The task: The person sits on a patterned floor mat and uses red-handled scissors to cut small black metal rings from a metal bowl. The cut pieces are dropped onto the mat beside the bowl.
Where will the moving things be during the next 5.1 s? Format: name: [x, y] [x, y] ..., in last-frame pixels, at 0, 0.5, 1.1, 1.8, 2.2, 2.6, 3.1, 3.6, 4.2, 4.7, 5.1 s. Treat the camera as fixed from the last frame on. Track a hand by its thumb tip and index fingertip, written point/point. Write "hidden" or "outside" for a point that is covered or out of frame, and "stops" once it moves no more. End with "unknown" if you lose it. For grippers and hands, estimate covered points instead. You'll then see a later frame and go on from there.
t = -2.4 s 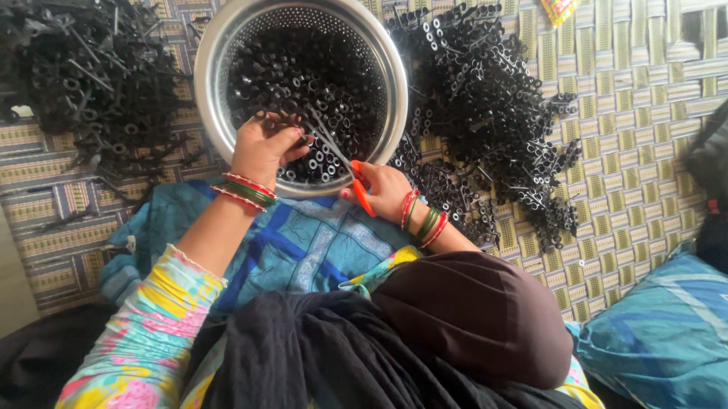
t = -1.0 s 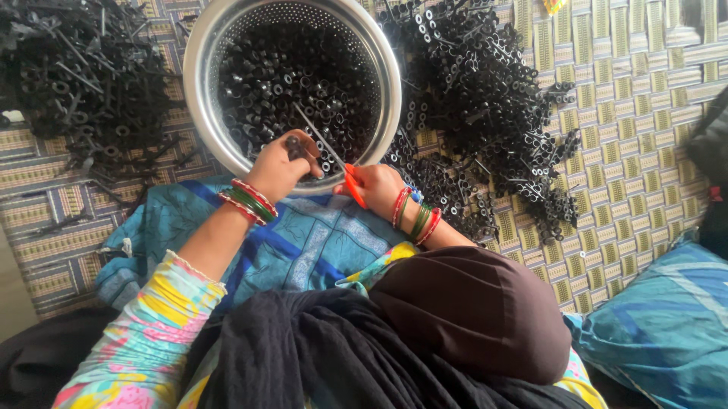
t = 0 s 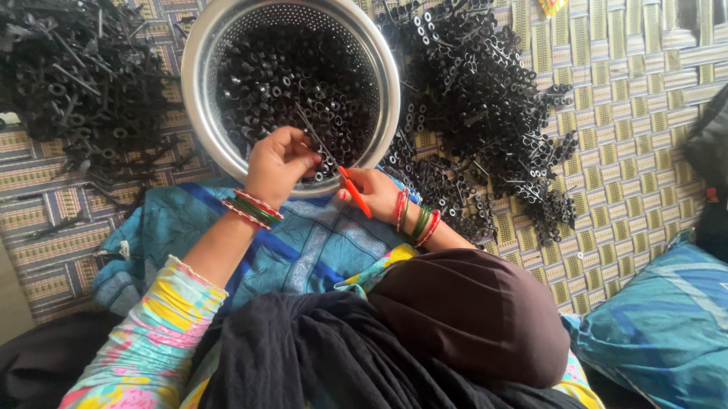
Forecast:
red-handled scissors: [338, 167] [338, 167] [348, 156] [369, 153] [371, 165] [390, 158] [358, 169] [348, 188] [342, 186] [343, 177] [334, 187]
small black ring sprig: hidden hidden hidden [286, 144] [287, 148] [292, 166] [308, 140] [308, 168] [300, 176] [293, 145] [295, 161]
left hand: [313, 155]/[310, 146] [318, 171]/[316, 148] [275, 153]/[272, 149] [286, 159]/[277, 140] [309, 152]/[298, 138] [302, 158]/[293, 142] [331, 150]/[321, 130] [326, 183]/[320, 159] [316, 192]/[318, 180] [295, 156]/[292, 147] [305, 166]/[298, 161]
right hand: [335, 196]/[346, 189] [334, 196]/[343, 190] [342, 177]/[353, 193] [359, 178]/[365, 188] [365, 197]/[377, 198] [389, 193]/[403, 198] [351, 198]/[375, 188] [345, 217]/[361, 199] [341, 206]/[357, 210] [335, 206]/[350, 185] [332, 219]/[352, 210]

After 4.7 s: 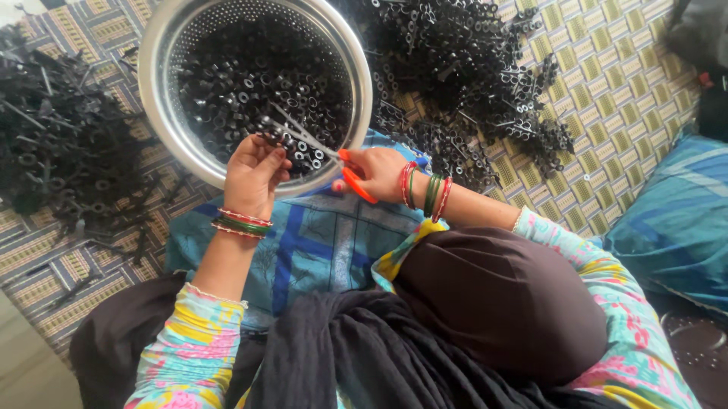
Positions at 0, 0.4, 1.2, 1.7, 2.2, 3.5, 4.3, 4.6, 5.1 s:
red-handled scissors: [334, 157] [329, 169] [319, 168] [378, 120] [385, 119] [380, 123] [323, 115] [328, 138] [322, 157]
small black ring sprig: [276, 139] [282, 154] [299, 170] hidden hidden hidden hidden hidden hidden
small black ring sprig: hidden hidden hidden hidden hidden [233, 84] [287, 144] [249, 138] [271, 146]
left hand: [282, 150]/[276, 141] [294, 157]/[286, 153] [305, 174]/[292, 148] [215, 127]/[224, 116] [238, 121]/[241, 108] [252, 94]/[231, 83] [301, 151]/[303, 142] [268, 134]/[266, 129] [291, 149]/[281, 135]
right hand: [334, 187]/[344, 164] [335, 201]/[352, 187] [318, 196]/[335, 195] [359, 135]/[344, 133] [361, 141]/[350, 127] [358, 152]/[348, 138] [310, 159]/[314, 155] [326, 164]/[341, 172] [334, 180]/[341, 157]

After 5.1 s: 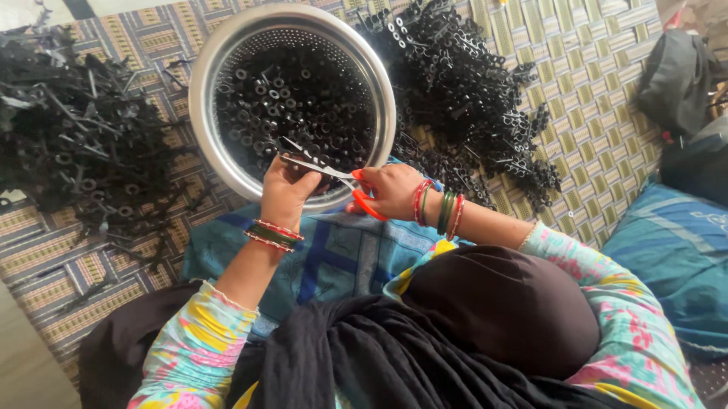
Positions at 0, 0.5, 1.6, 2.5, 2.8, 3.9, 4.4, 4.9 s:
red-handled scissors: [342, 177] [346, 182] [352, 181] [346, 185] [348, 189] [362, 171] [364, 167] [349, 180]
small black ring sprig: [300, 164] [302, 168] [294, 173] [319, 173] [323, 177] hidden hidden hidden
left hand: [319, 168]/[310, 154] [320, 177]/[310, 156] [298, 184]/[298, 164] [322, 181]/[318, 170] [324, 184]/[319, 169] [259, 135]/[263, 115] [305, 167]/[294, 151] [312, 172]/[302, 160]
right hand: [354, 200]/[359, 179] [350, 209]/[355, 185] [349, 203]/[368, 208] [352, 215]/[361, 200] [351, 217]/[365, 209] [361, 191]/[376, 210] [361, 197]/[368, 176] [355, 212]/[366, 182]

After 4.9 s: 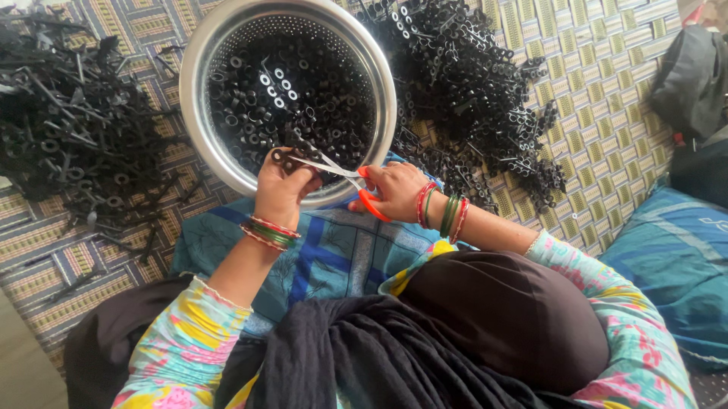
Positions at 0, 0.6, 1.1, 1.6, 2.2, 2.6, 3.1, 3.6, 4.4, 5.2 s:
red-handled scissors: [347, 175] [347, 180] [347, 177] [353, 171] [350, 182] [350, 188] [350, 182] [350, 180] [358, 168] [360, 160]
small black ring sprig: [298, 159] [302, 163] [308, 170] [300, 168] [305, 164] [306, 163] [321, 168] [326, 180] hidden hidden
small black ring sprig: [278, 87] [278, 87] [278, 87] [278, 87] [278, 87] [278, 87] [278, 87] [278, 87] [276, 66] [260, 125]
left hand: [309, 166]/[300, 153] [319, 173]/[306, 155] [327, 182]/[320, 163] [312, 180]/[315, 164] [314, 167]/[308, 160] [317, 172]/[309, 164] [328, 177]/[323, 164] [331, 181]/[326, 168] [300, 69]/[310, 63] [270, 129]/[271, 122]
right hand: [353, 209]/[365, 178] [353, 210]/[365, 194] [353, 208]/[363, 188] [354, 196]/[374, 204] [353, 211]/[362, 193] [352, 218]/[369, 204] [353, 210]/[368, 206] [352, 204]/[370, 212] [355, 181]/[371, 205] [357, 184]/[365, 192]

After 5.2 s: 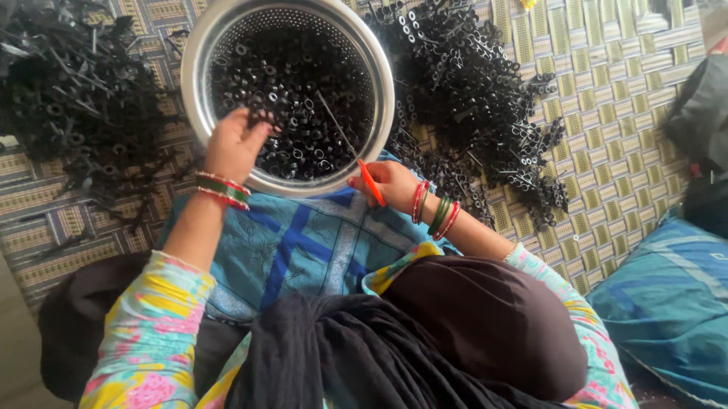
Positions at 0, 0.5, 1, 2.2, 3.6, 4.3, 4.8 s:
red-handled scissors: [357, 158] [341, 175] [342, 175] [351, 169] [344, 179] [383, 161] [383, 166]
small black ring sprig: [262, 116] [295, 149] [298, 154] [289, 145] [311, 176] hidden hidden
left hand: [269, 119]/[272, 113] [308, 164]/[299, 149] [316, 168]/[307, 152] [292, 158]/[289, 147] [314, 180]/[306, 173] [329, 160]/[310, 95] [323, 91]/[331, 62]
right hand: [351, 181]/[360, 191] [343, 206]/[359, 177] [347, 199]/[353, 178] [346, 195]/[363, 194] [344, 204]/[354, 204] [376, 175]/[377, 196] [377, 181]/[377, 201]

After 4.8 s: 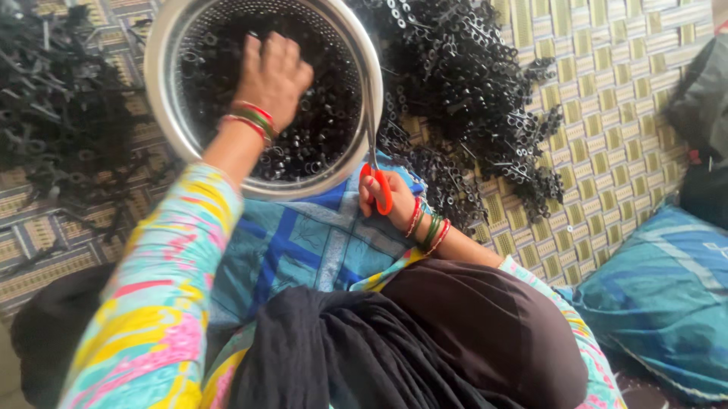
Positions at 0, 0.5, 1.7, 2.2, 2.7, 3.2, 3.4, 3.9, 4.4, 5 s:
red-handled scissors: [373, 161] [367, 163] hidden hidden [399, 129] [411, 137] [400, 130] [230, 122] [330, 197] [324, 230]
bunch of black ring sprigs: hidden hidden hidden hidden [435, 133] [445, 118] [443, 102] [276, 91] [270, 101] [270, 101]
left hand: [308, 81]/[315, 49] [310, 140]/[304, 94] unknown
right hand: [367, 177]/[368, 197] [346, 184]/[349, 184] unknown

